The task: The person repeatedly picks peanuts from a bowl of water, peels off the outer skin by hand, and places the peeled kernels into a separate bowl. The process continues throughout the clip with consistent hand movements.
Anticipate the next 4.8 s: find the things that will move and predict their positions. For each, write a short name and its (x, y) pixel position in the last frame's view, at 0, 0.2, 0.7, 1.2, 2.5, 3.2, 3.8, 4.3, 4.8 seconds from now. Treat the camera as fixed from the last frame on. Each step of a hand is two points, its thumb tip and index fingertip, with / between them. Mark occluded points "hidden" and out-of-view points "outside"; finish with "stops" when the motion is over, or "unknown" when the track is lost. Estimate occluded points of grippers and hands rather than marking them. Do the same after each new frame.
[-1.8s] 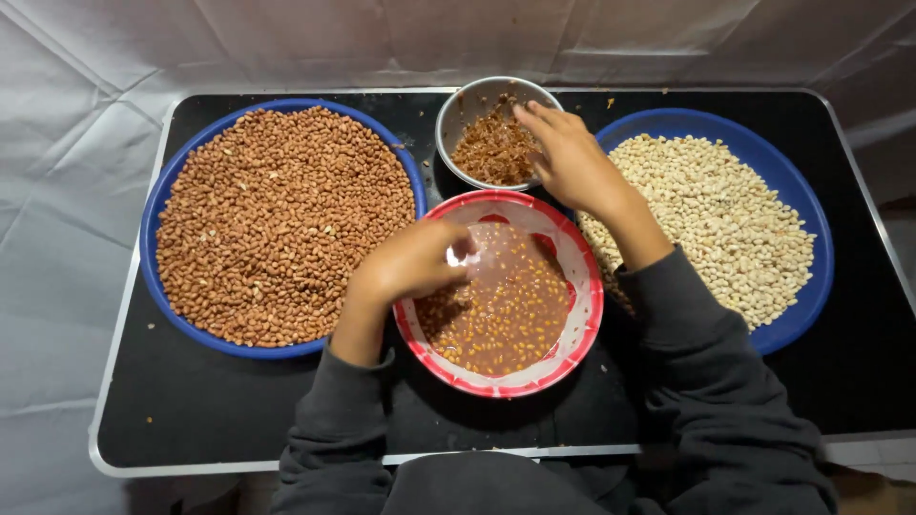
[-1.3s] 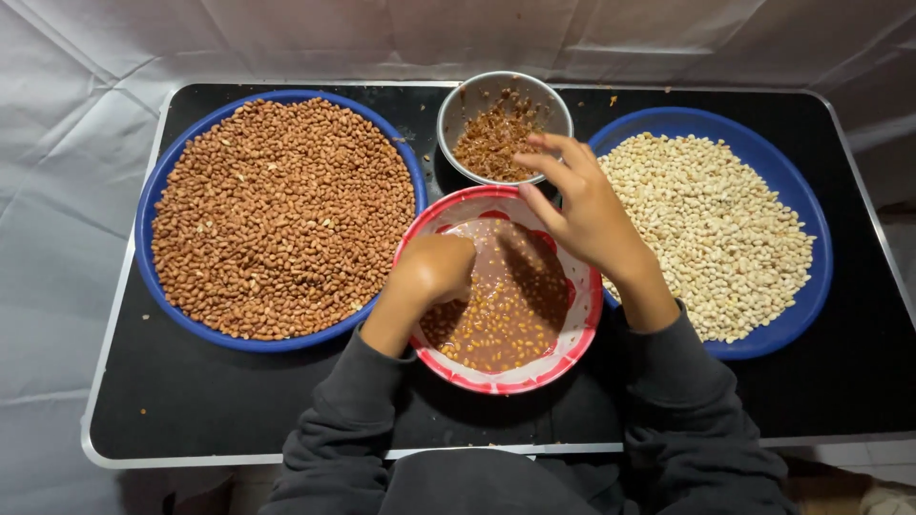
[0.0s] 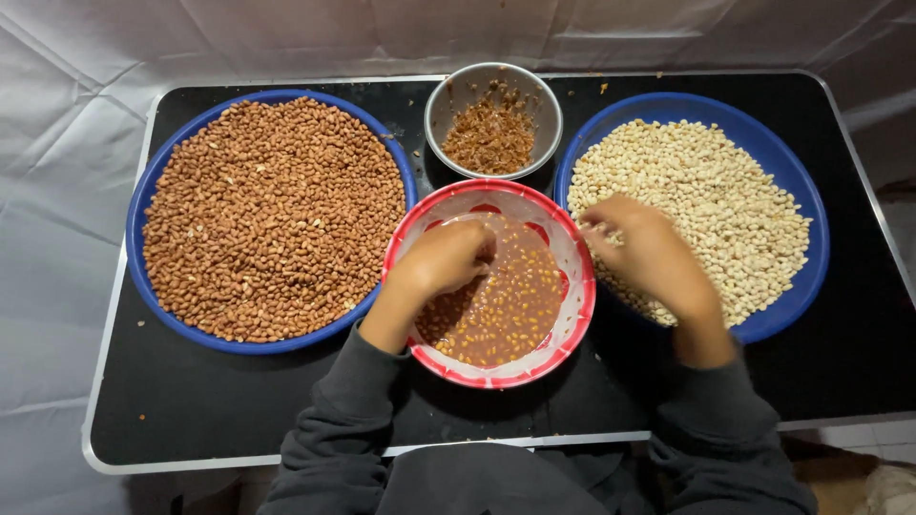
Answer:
soaked peanut: hidden hidden hidden (495, 217) (524, 212) (531, 219) (539, 216) hidden hidden
left hand: (485, 273)/(487, 260) (478, 275)/(480, 266) (481, 270)/(480, 259) (495, 214)/(497, 210) (527, 216)/(531, 204) (527, 228)/(529, 226) (533, 228)/(539, 217) (521, 214)/(525, 202) (520, 201)/(526, 203)
right hand: (588, 236)/(579, 218) (513, 271)/(507, 263) (484, 274)/(483, 256) (490, 226)/(487, 215) (525, 209)/(522, 207) (533, 223)/(522, 219) (538, 215)/(525, 208) (562, 213)/(556, 239) (524, 213)/(520, 201)

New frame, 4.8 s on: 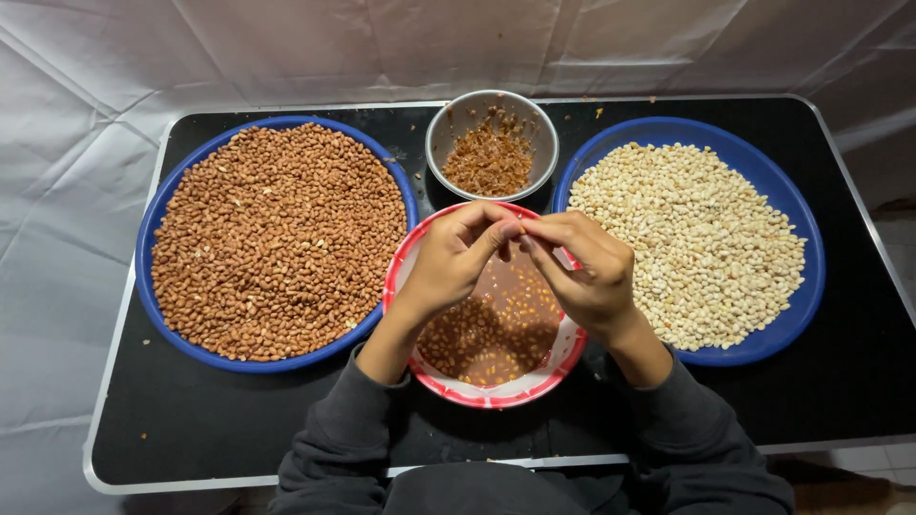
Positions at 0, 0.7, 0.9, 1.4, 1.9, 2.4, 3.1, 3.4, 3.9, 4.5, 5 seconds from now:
left hand: (517, 223)/(522, 225) (528, 236)/(531, 218) (519, 236)/(530, 228) (509, 226)/(513, 227) (522, 235)/(532, 214) (516, 230)/(522, 225) (500, 259)/(492, 253) (502, 242)/(488, 243) (484, 237)/(483, 226) (492, 242)/(486, 238) (498, 235)/(505, 246)
right hand: (520, 235)/(516, 222) (535, 233)/(531, 221) (533, 237)/(528, 231) (523, 241)/(522, 233) (531, 230)/(528, 222) (525, 235)/(520, 231) (672, 175)/(672, 164) (674, 167)/(666, 160) (468, 339)/(469, 302) (505, 318)/(487, 301) (509, 269)/(493, 248)

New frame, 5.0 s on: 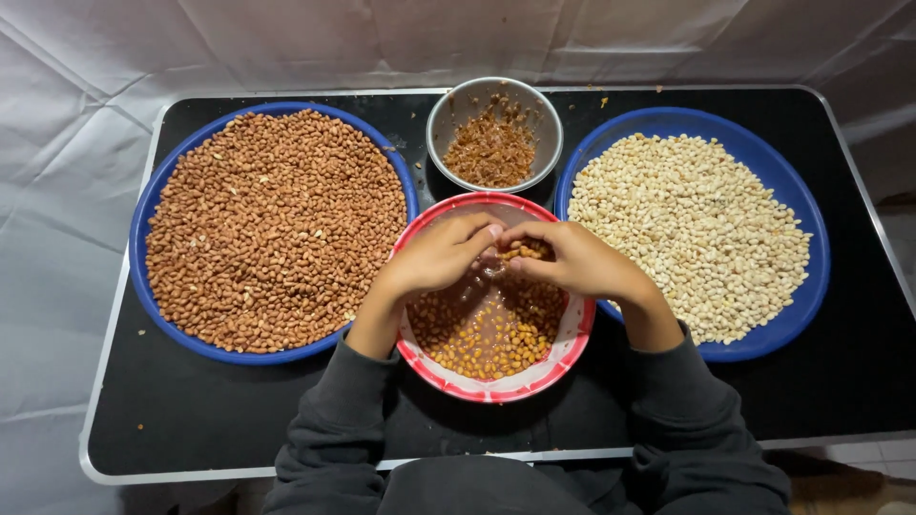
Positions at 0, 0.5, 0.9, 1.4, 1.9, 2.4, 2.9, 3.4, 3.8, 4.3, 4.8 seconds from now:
soaked peanut: hidden hidden hidden hidden hidden hidden hidden (511, 225) (520, 232) (518, 226) (538, 231)
left hand: (499, 228)/(506, 240) (497, 242)/(517, 231) (488, 243)/(496, 218) (488, 235)/(489, 229) (512, 249)/(514, 237) (493, 236)/(494, 227) (500, 235)/(505, 226) (510, 234)/(512, 224) (521, 241)/(530, 226) (517, 235)/(526, 221) (524, 241)/(536, 239)
right hand: (511, 263)/(494, 241) (507, 241)/(500, 234) (511, 239)/(489, 228) (517, 235)/(489, 219) (529, 246)/(494, 205) (502, 244)/(491, 231) (506, 235)/(500, 219) (510, 230)/(509, 221) (523, 224)/(521, 225) (520, 228)/(519, 225) (530, 227)/(532, 230)

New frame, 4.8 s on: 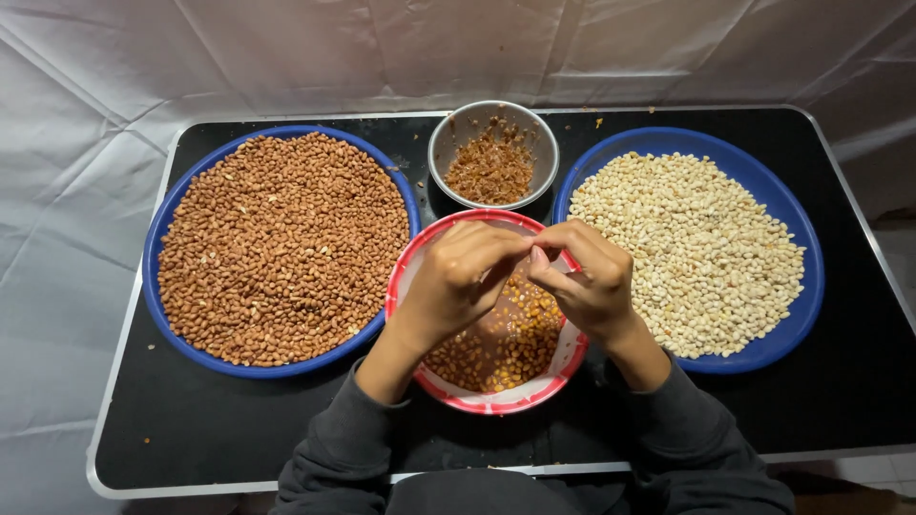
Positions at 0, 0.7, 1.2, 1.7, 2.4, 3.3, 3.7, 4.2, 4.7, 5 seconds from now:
soaked peanut: (534, 245) (537, 247) (530, 243) (531, 240) (542, 250) (538, 245) (536, 242) (506, 218) (529, 239) hidden
left hand: (521, 254)/(532, 252) (532, 257)/(540, 239) (524, 250)/(529, 230) (527, 249)/(526, 228) (536, 258)/(543, 254) (536, 253)/(548, 235) (536, 252)/(539, 229) (501, 219)/(512, 204) (533, 241)/(525, 229) (496, 212)/(508, 210)
right hand: (527, 242)/(529, 245) (539, 241)/(539, 243) (539, 242)/(536, 238) (542, 243)/(535, 231) (546, 243)/(540, 245) (538, 244)/(537, 248) (542, 239)/(541, 246) (528, 245)/(535, 245) (536, 243)/(528, 228) (693, 187)/(697, 149)

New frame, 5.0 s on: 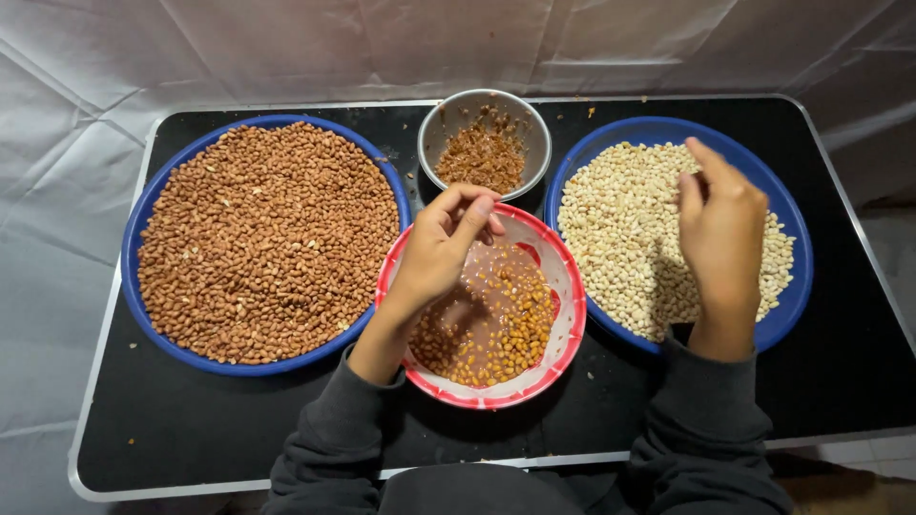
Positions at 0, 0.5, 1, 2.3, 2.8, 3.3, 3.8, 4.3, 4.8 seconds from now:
left hand: (488, 204)/(500, 202) (472, 204)/(477, 195) (487, 239)/(491, 226) (479, 238)/(479, 228) (467, 231)/(466, 220) (467, 236)/(466, 225) (476, 244)/(479, 231) (494, 248)/(498, 235) (494, 237)/(503, 228)
right hand: (687, 177)/(691, 138) (511, 278)/(485, 269) (495, 269)/(495, 259) (576, 273)/(572, 235) (491, 374)/(480, 309) (475, 304)/(466, 274) (480, 265)/(472, 247) (500, 256)/(479, 245) (503, 246)/(490, 237)

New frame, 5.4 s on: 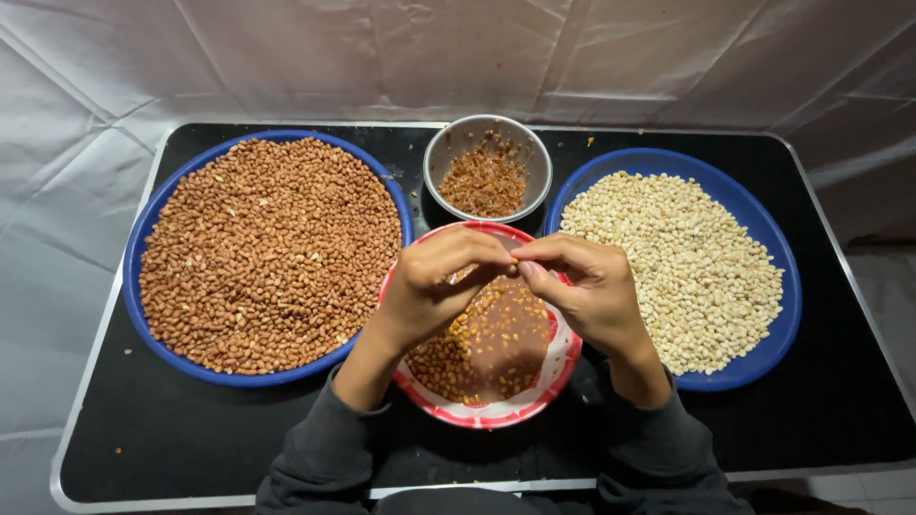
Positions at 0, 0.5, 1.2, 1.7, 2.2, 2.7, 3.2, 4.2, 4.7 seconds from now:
left hand: (510, 266)/(515, 264) (519, 260)/(528, 266) (518, 257)/(518, 239) (516, 255)/(518, 238) (516, 260)/(520, 245) (506, 254)/(519, 242) (515, 259)/(523, 241) (523, 264)/(527, 247) (514, 247)/(526, 232)
right hand: (522, 265)/(512, 252) (529, 257)/(521, 250) (523, 260)/(518, 246) (521, 256)/(524, 242) (527, 257)/(525, 252) (660, 220)/(656, 217) (645, 235)/(659, 218) (533, 253)/(534, 257) (530, 253)/(533, 259)

